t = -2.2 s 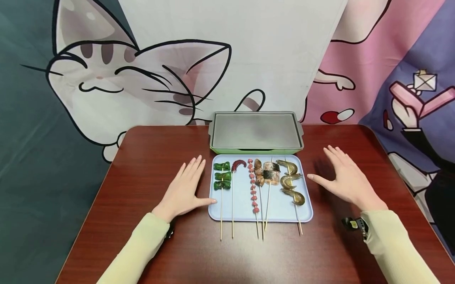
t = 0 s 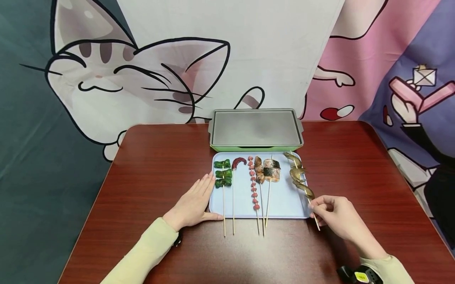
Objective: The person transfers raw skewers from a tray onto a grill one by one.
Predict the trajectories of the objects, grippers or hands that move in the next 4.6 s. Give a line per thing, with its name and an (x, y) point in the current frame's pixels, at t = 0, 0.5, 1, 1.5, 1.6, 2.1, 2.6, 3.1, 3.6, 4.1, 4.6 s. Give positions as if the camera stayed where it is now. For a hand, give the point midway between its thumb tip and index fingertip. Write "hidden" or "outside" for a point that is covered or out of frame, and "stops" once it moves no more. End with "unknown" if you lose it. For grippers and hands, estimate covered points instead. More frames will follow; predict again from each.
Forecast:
shrimp skewer: (299, 174) (300, 168) (298, 136) (291, 126) (290, 125) (287, 127) stops
right hand: (311, 209) (315, 205) (308, 173) (299, 157) (298, 154) (295, 150) (292, 150) (294, 147) (286, 170) (273, 192) (269, 200)

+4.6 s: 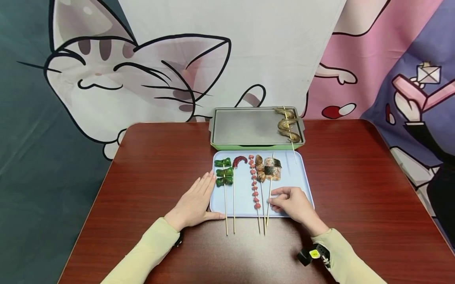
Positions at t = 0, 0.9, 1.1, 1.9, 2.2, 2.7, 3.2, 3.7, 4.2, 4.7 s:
fish chunk skewer: (272, 169) (274, 171) (273, 169) (266, 164) (269, 147) (274, 115) (270, 117) stops
right hand: (270, 199) (278, 200) (278, 201) (276, 198) (277, 184) (278, 147) (274, 139) (272, 141) (274, 136) (271, 151)

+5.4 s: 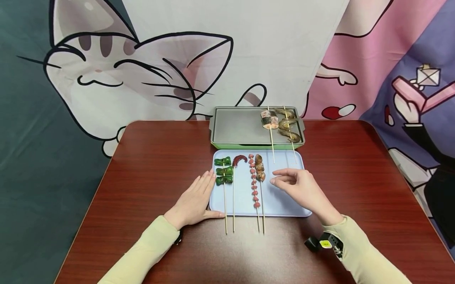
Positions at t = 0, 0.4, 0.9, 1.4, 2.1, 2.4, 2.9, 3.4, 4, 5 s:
brown meat skewer: (259, 168) (259, 168) (260, 167) (260, 168) (261, 166) (261, 165) (255, 161) (255, 144) (267, 107) (257, 117)
right hand: (272, 179) (267, 191) (262, 198) (263, 199) (268, 198) (268, 198) (265, 197) (265, 182) (271, 144) (260, 140)

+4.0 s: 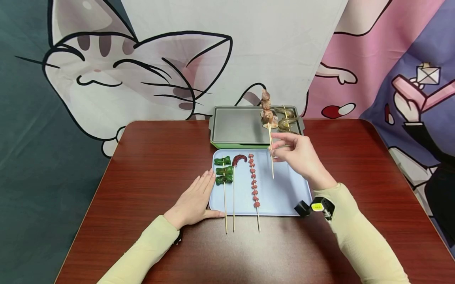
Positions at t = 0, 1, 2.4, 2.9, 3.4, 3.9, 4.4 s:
brown meat skewer: (267, 106) (256, 116) stops
right hand: (271, 143) (260, 139) (268, 144) (272, 164) (272, 180) (267, 201) (259, 216)

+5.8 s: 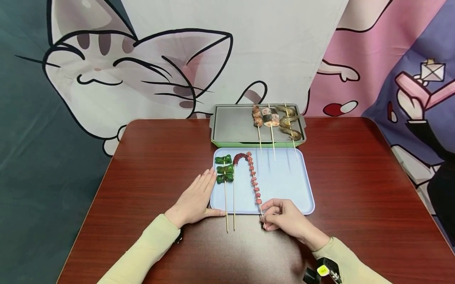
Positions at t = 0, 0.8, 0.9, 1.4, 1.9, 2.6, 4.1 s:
small red sausage skewer: (254, 178) (250, 175) (249, 174) (246, 160) (252, 132) (249, 122) (249, 124)
right hand: (263, 217) (263, 216) (262, 216) (261, 204) (260, 176) (253, 151) (255, 145)

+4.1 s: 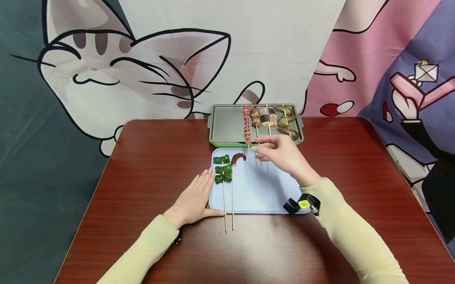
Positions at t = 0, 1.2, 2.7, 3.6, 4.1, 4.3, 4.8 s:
octopus tentacle skewer: (236, 158) (236, 158) (236, 158) (236, 155) (227, 149) (225, 139) (234, 104)
right hand: (253, 145) (242, 189) (234, 199) (237, 199) (233, 199) (232, 192) (236, 156)

